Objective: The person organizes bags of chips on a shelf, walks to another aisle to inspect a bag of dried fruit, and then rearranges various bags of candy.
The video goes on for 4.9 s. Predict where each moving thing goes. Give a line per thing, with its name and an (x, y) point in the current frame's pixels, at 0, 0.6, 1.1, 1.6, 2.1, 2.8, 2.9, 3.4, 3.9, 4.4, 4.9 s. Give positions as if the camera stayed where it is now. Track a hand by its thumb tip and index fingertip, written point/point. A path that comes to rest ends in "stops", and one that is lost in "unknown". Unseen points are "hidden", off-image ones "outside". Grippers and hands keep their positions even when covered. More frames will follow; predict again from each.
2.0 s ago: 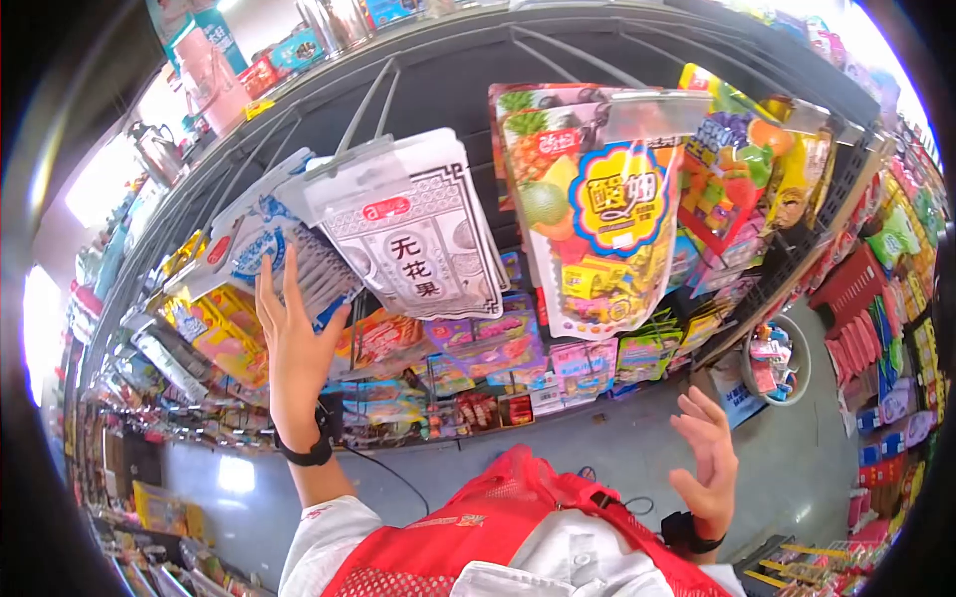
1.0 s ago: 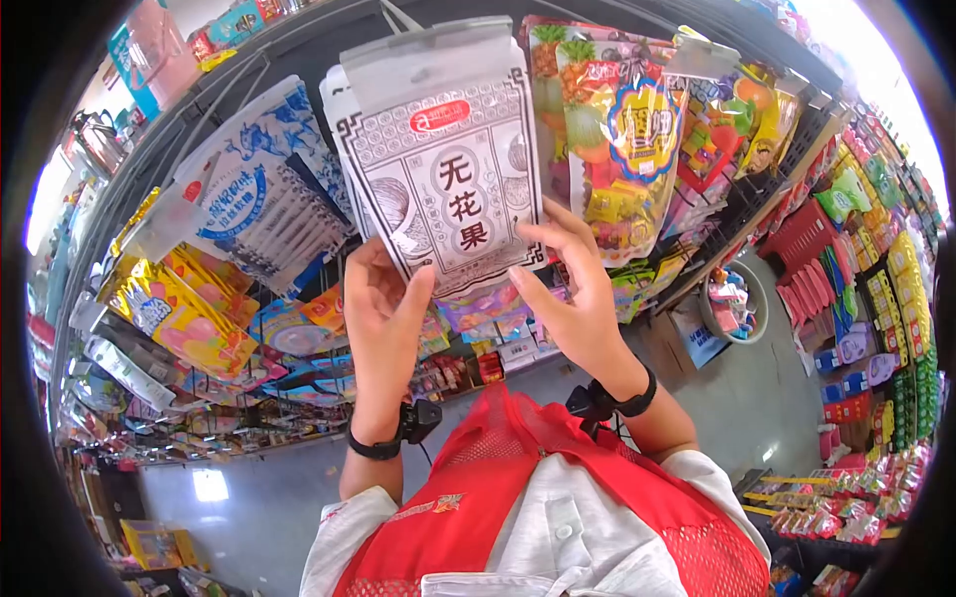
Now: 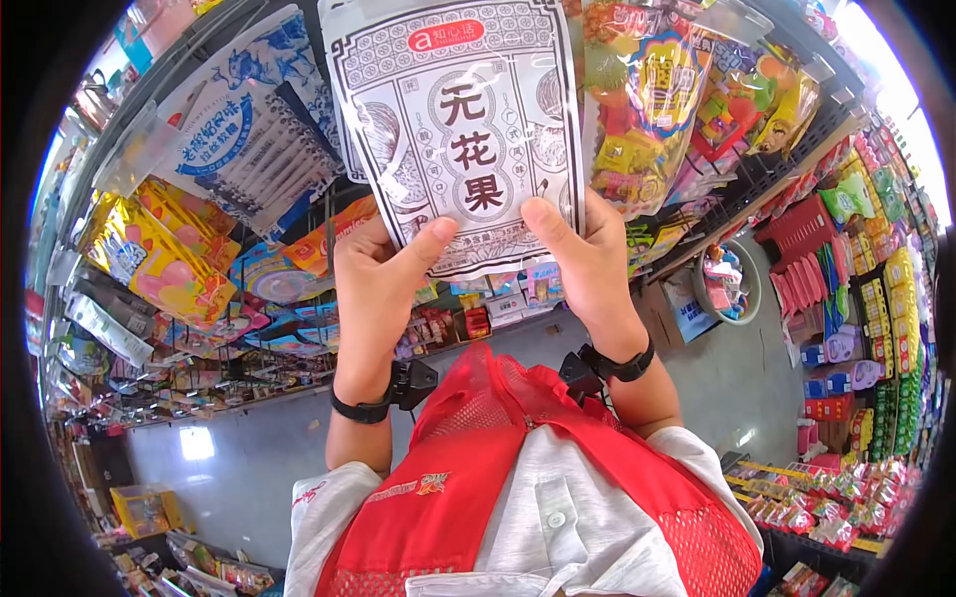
white dried fig pouch: (466, 131) (465, 133) (472, 127) (610, 238) (634, 256) (613, 259) (610, 258) (606, 258) stops
left hand: (443, 224)/(439, 213) (404, 201)/(411, 195) (417, 214)/(409, 193) (537, 335)/(538, 294) (550, 313)/(548, 294) (548, 306)/(543, 302) (548, 308)/(541, 308) (548, 312)/(539, 311) (542, 317)/(537, 311) (535, 323)/(530, 319) (547, 340)/(540, 324)
right hand: (524, 205)/(515, 187) (544, 202)/(524, 196) (553, 210)/(532, 185) (558, 370)/(574, 252) (649, 299)/(637, 278) (611, 325)/(595, 297) (609, 328)/(592, 301) (602, 330)/(586, 302) (598, 334)/(581, 303) unknown

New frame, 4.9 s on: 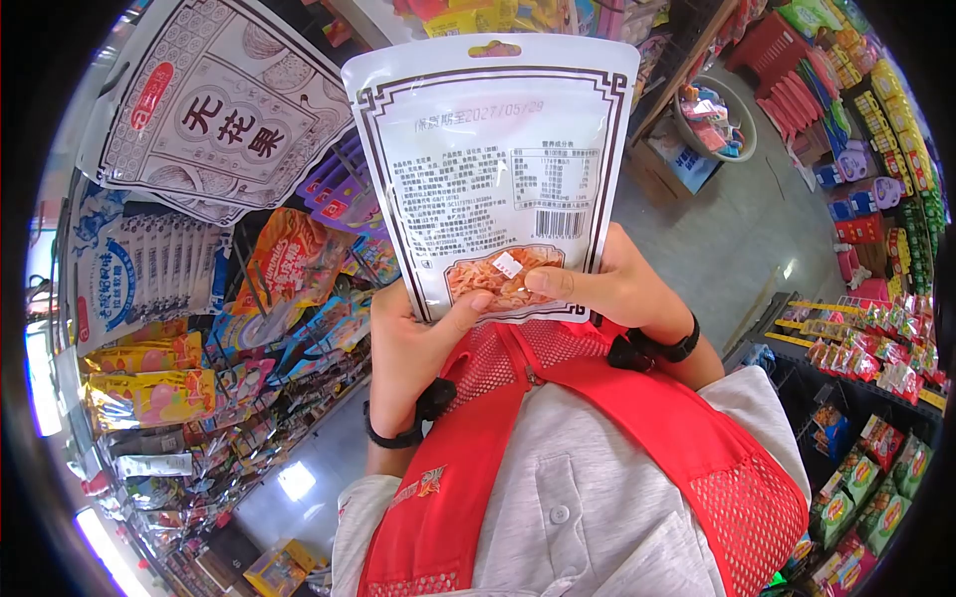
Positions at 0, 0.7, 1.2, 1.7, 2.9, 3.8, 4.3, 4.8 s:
white dried fig pouch: (494, 179) (504, 171) (457, 192) (250, 158) (198, 138) (217, 121) stops
large yellow candy bag with flower logo: (485, 15) (485, 15) (485, 15) (485, 15) (485, 15) outside outside outside
left hand: (481, 295)/(469, 276) (461, 292)/(447, 265) (533, 339)/(446, 197) (328, 234)/(311, 207) (248, 199)/(220, 196) (478, 92)/(410, 71) (449, 64)/(407, 53) (430, 54)/(415, 55)
right hand: (531, 279)/(505, 248) (537, 274)/(513, 229) (512, 345)/(476, 234) (516, 303)/(483, 258) (556, 270)/(531, 228) (711, 221)/(700, 200) (664, 88)/(655, 59) (570, 8)/outside

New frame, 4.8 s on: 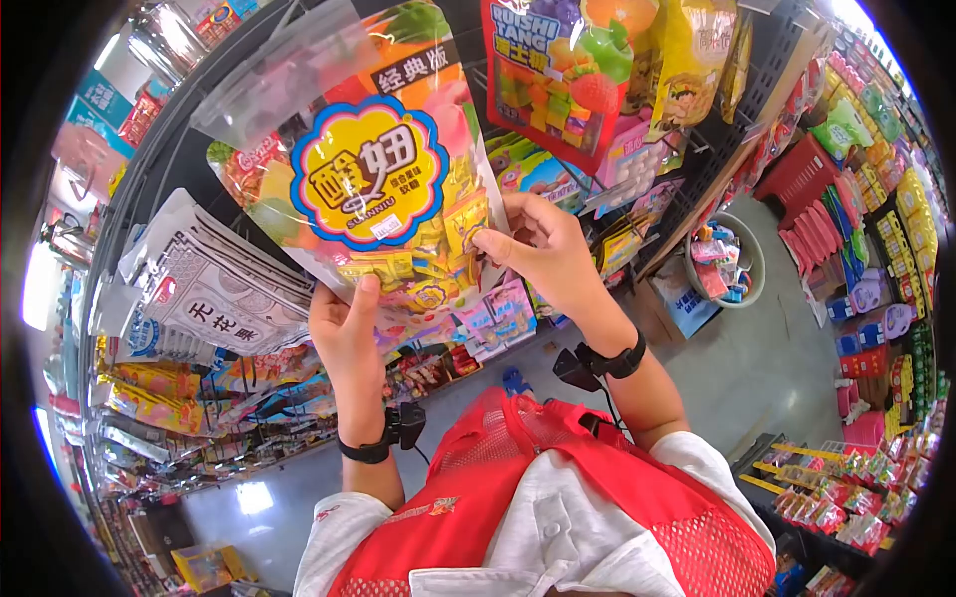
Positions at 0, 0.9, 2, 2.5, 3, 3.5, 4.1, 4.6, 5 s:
large yellow candy bag with flower logo: (373, 182) (361, 164) (420, 283) stops
purple berry candy bag: (397, 313) (397, 313) (397, 313) (397, 313) (397, 313) (397, 313) (373, 291) (391, 319) (405, 359)
left hand: (361, 275)/(358, 262) (351, 247)/(347, 238) (371, 345)/(350, 314) (394, 421)/(400, 418) (415, 402)/(412, 388) (396, 379)/(377, 362) (389, 351)/(380, 340) (398, 384)/(398, 376) (396, 425)/(400, 414)
right hand: (480, 239)/(480, 217) (467, 206)/(460, 200) (556, 390)/(556, 368) (475, 478)/(481, 462) (512, 507)/(520, 490) (624, 503)/(626, 487) (639, 493)/(637, 480) (553, 463)/(553, 448) (455, 420)/(457, 403)

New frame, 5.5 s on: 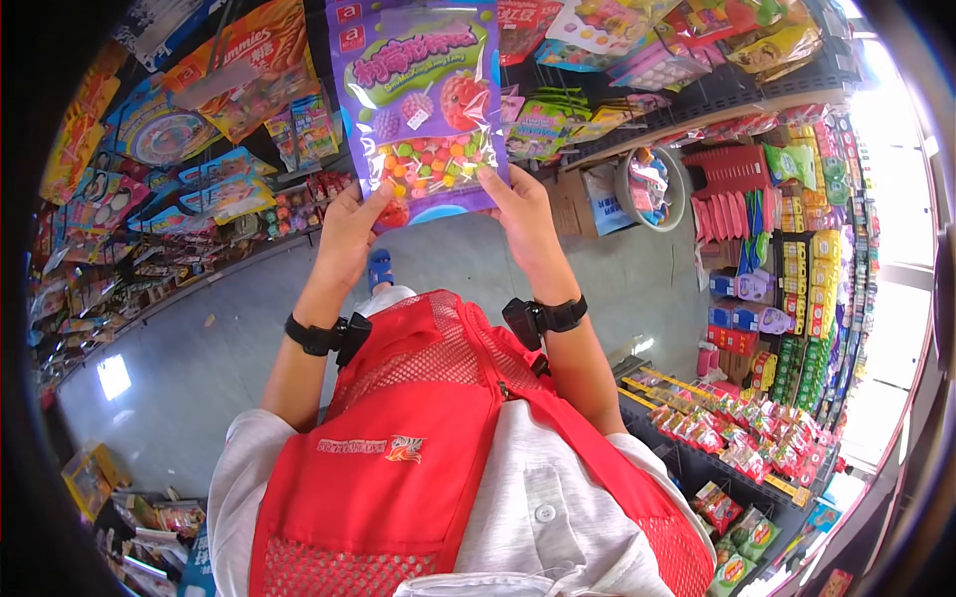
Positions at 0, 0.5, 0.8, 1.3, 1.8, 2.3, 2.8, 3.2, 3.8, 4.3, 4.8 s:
purple berry candy bag: (423, 107) (419, 108) (417, 105) (419, 103) (417, 94) (404, 80) (395, 76) (390, 73) (425, 63) stops
left hand: (385, 187)/(394, 179) (383, 185)/(393, 177) (384, 182)/(393, 179) (385, 174)/(393, 170) (391, 163)/(392, 159) (383, 152)/(379, 151) (378, 149)/(375, 142) (369, 146)/(363, 143) (396, 175)/(381, 157) (552, 239)/(548, 218) (623, 251)/(627, 234)
right hand: (486, 170)/(473, 169) (480, 170)/(471, 167) (476, 170)/(469, 165) (476, 168)/(471, 166) (487, 171)/(484, 159) (468, 164)/(469, 156) (455, 158)/(463, 149) (461, 182)/(455, 176) (592, 245)/(581, 235) (683, 346)/(679, 334) (688, 399)/(689, 390)

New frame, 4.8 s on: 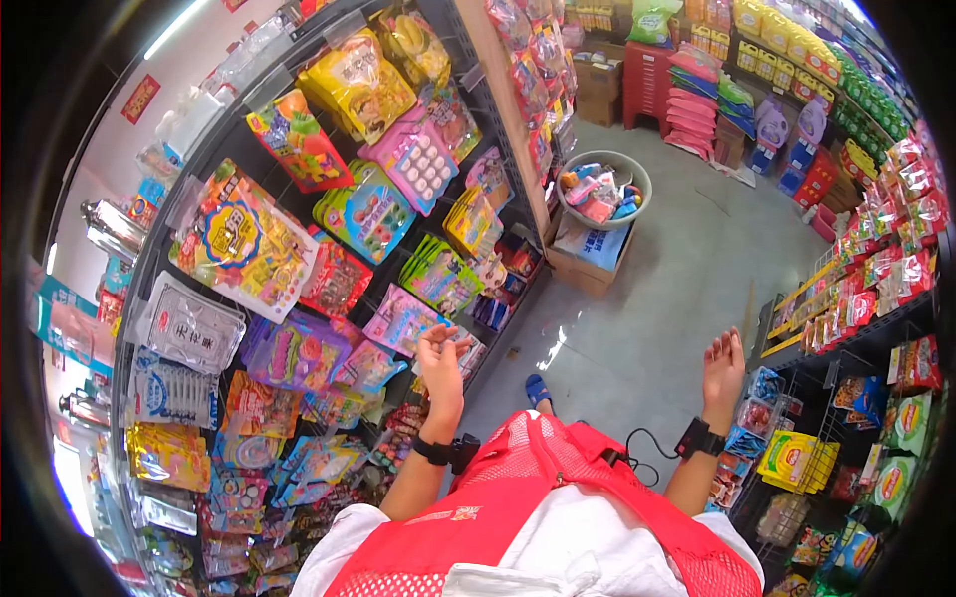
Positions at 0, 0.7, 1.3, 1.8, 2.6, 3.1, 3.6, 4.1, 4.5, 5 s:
left hand: (449, 342)/(443, 328) (416, 229)/(412, 221) (347, 230)/(343, 224) (338, 225)/(329, 221) (324, 200)/(322, 202) (321, 194)/(320, 198) (319, 199)/(316, 202) (324, 199)/(322, 199) (338, 211)/(337, 211) (345, 218)/(346, 219)
right hand: (737, 340)/(733, 328) (716, 243)/(710, 239) (373, 162)/(372, 151) (334, 158)/(333, 160) (348, 144)/(350, 148) (352, 154)/(353, 155) (353, 154)/(358, 155) (371, 158)/(369, 155) (403, 164)/(401, 165) (480, 185)/(479, 189)

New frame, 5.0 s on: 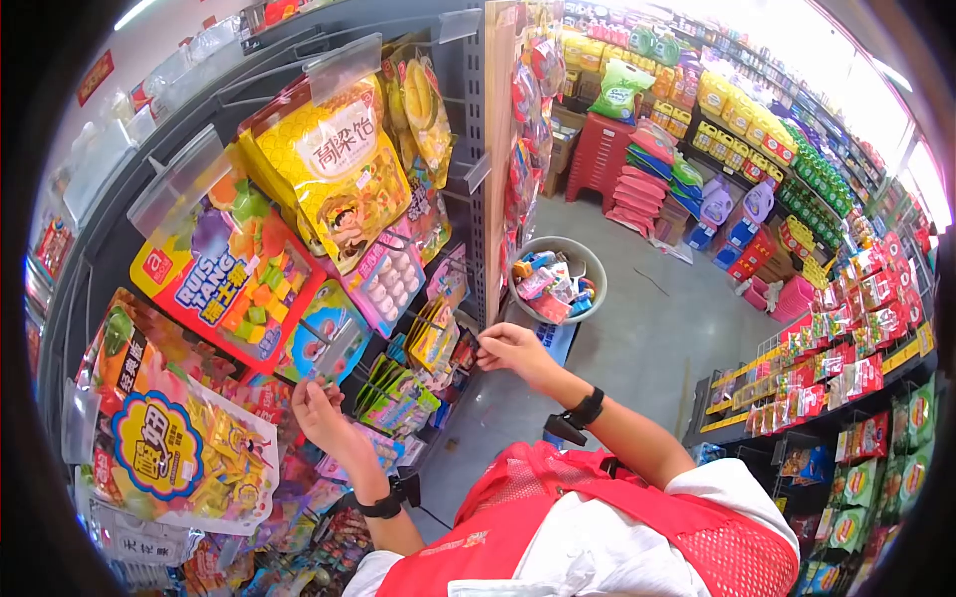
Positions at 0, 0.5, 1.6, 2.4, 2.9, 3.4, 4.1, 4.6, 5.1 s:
left hand: (309, 386)/(307, 380) (348, 379)/(358, 376) (714, 259)/(711, 259) (782, 236)/(780, 241) (801, 265)/(799, 271) (833, 327)/(834, 327) (847, 365)/(850, 366) stops
right hand: (487, 340)/(481, 341) (653, 359)/(644, 360) (801, 400)/(793, 395) (823, 417)/(818, 413) (818, 424)/(813, 422) (853, 397)/(854, 398) (851, 387)/(855, 397) (849, 383)/(853, 396) (857, 378)/(862, 390)

